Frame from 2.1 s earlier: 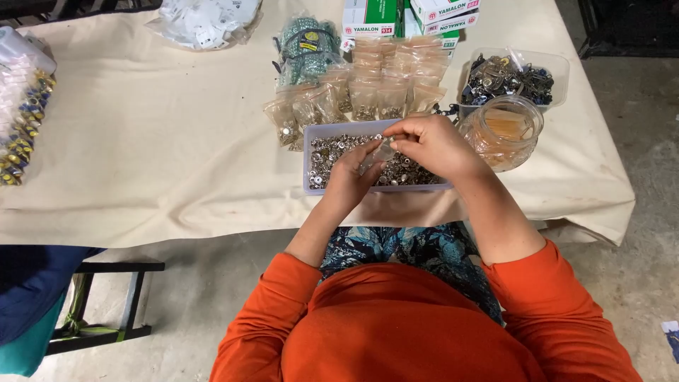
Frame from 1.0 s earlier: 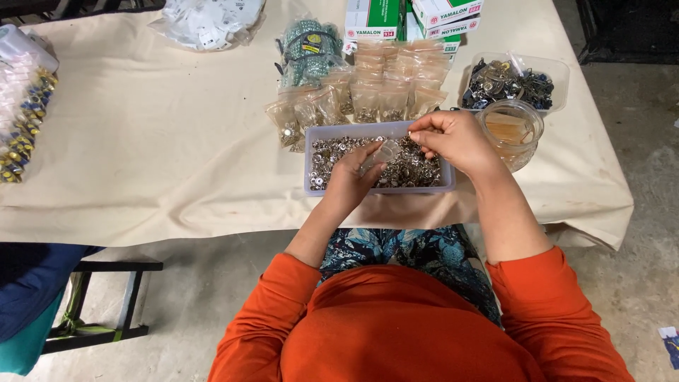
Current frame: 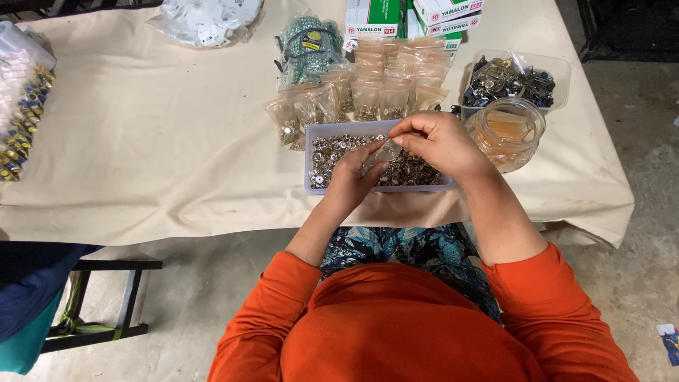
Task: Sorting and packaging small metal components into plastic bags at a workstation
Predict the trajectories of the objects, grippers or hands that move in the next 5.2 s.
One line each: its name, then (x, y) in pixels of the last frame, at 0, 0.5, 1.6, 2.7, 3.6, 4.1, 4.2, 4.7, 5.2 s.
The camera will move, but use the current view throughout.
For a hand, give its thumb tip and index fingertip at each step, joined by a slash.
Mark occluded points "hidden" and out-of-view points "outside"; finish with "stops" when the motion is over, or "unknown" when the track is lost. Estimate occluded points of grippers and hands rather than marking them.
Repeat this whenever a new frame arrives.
small clear zip bag: (379, 156) (364, 150) (379, 155) stops
left hand: (387, 166)/(385, 142) (375, 157)/(368, 134) (389, 164)/(386, 141) stops
right hand: (397, 140)/(393, 138) (407, 158)/(402, 152) (414, 143)/(407, 131) (410, 148)/(397, 140) (399, 144)/(392, 142) (403, 147)/(397, 139) (400, 149)/(395, 144) (401, 149)/(392, 135) (411, 137)/(408, 135)

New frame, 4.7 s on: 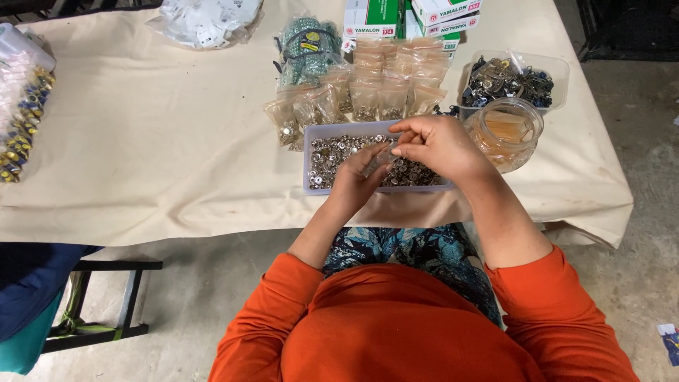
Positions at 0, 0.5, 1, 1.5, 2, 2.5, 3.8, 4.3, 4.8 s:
small clear zip bag: (379, 158) (377, 156) (367, 151) (381, 157) stops
pinch of silver metal snaps: hidden hidden hidden (414, 133) (403, 136) (402, 140) (400, 135) hidden hidden
left hand: (392, 167)/(390, 145) (390, 166)/(387, 144) (378, 158)/(372, 135) (390, 168)/(387, 143) (390, 169)/(389, 144) (390, 170)/(389, 144) (390, 169)/(387, 147) (390, 169)/(389, 144) (391, 176)/(379, 133)
right hand: (400, 149)/(391, 135) (409, 137)/(406, 135) (401, 171)/(395, 166) (411, 141)/(407, 135) (398, 144)/(397, 136) (399, 147)/(397, 139) (399, 139)/(395, 133) (400, 155)/(396, 145) (399, 152)/(400, 155)

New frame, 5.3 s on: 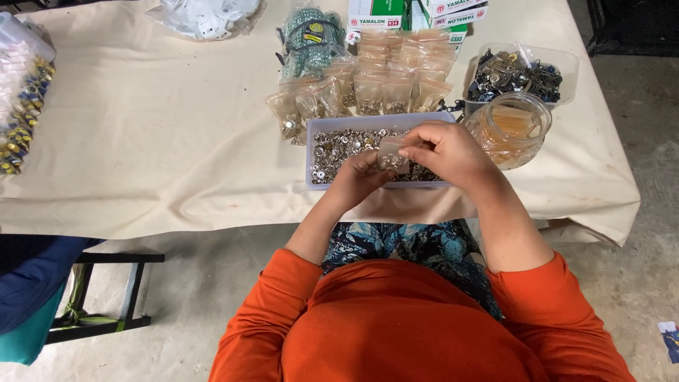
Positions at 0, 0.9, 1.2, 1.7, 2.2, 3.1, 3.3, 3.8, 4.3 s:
small clear zip bag: (394, 156) (280, 130) (291, 122) (286, 119) stops
small clear zip bag: hidden hidden hidden hidden hidden (526, 93) (471, 131) (396, 179) (402, 185)
left hand: (393, 173)/(398, 159) (274, 149)/(277, 143) (290, 137)/(284, 123) (280, 137)/(255, 117) (323, 133)/(298, 97) (390, 176)/(395, 146) (401, 169)/(415, 146) (403, 154)/(419, 151) (410, 177)/(416, 163)
right hand: (404, 151)/(402, 146) (456, 207)/(450, 187) (468, 213)/(459, 197) (530, 115)/(517, 109) (511, 119)/(510, 126) (548, 90)/(544, 98) (476, 140)/(474, 130) (407, 218)/(402, 201) (414, 183)/(406, 170)

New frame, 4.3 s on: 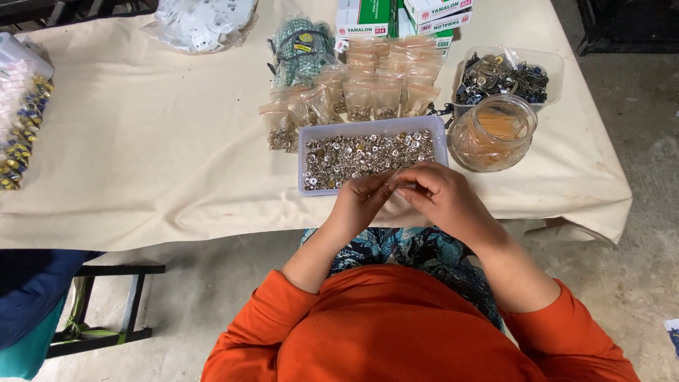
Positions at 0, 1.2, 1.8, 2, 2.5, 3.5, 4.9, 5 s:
small clear zip bag: (390, 191) (382, 207) (364, 198) (377, 216) (382, 225) (373, 216) (370, 161) (371, 160)
left hand: (399, 182)/(405, 169) (377, 223)/(389, 195) (359, 214)/(369, 185) (374, 232)/(389, 201) (381, 243)/(399, 214) (372, 236)/(388, 209) (381, 170)/(375, 142) (381, 170)/(376, 142)
right hand: (402, 189)/(393, 176) (404, 194)/(394, 189) (401, 137)/(404, 139) (400, 139)/(403, 152) (386, 152)/(393, 157) (409, 147)/(400, 148) (400, 147)/(394, 133) (400, 147)/(393, 132)

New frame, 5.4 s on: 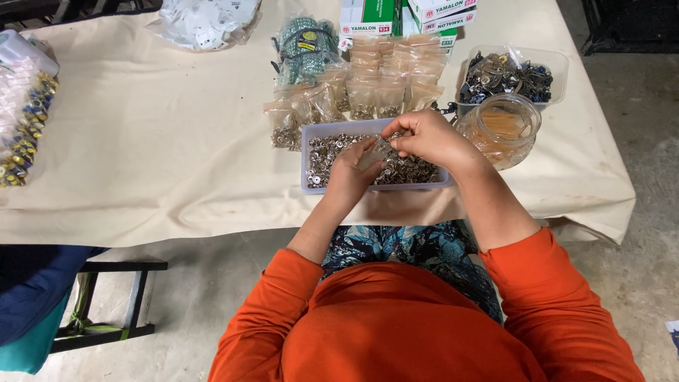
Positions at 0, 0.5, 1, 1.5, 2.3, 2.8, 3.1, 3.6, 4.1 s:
right hand: (395, 144)/(385, 136) (391, 140)/(382, 136) (390, 145)/(377, 140) (383, 127)/(369, 115) (402, 165)/(386, 153) (402, 137)/(398, 130) (393, 136)/(386, 131) stops

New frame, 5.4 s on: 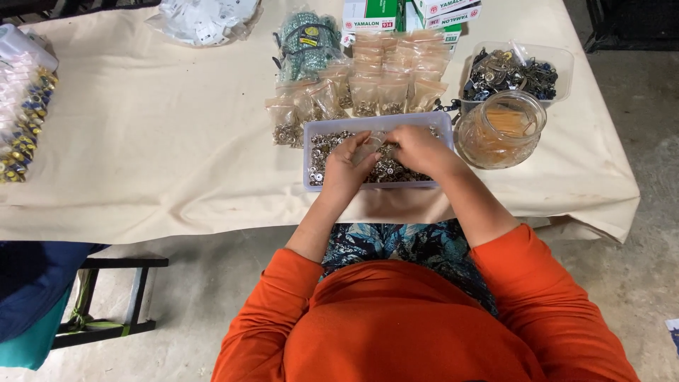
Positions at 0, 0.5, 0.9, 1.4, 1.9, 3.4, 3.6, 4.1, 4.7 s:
round silver metal snap: hidden hidden hidden hidden hidden (409, 129) (401, 129) (394, 130) hidden
right hand: (390, 153)/(386, 146) (396, 143)/(392, 140) (394, 130)/(389, 126) (411, 170)/(408, 159) (403, 137)/(400, 133) (410, 133)/(404, 128) (401, 135)/(396, 126) (394, 136)/(389, 129) (391, 143)/(387, 135)

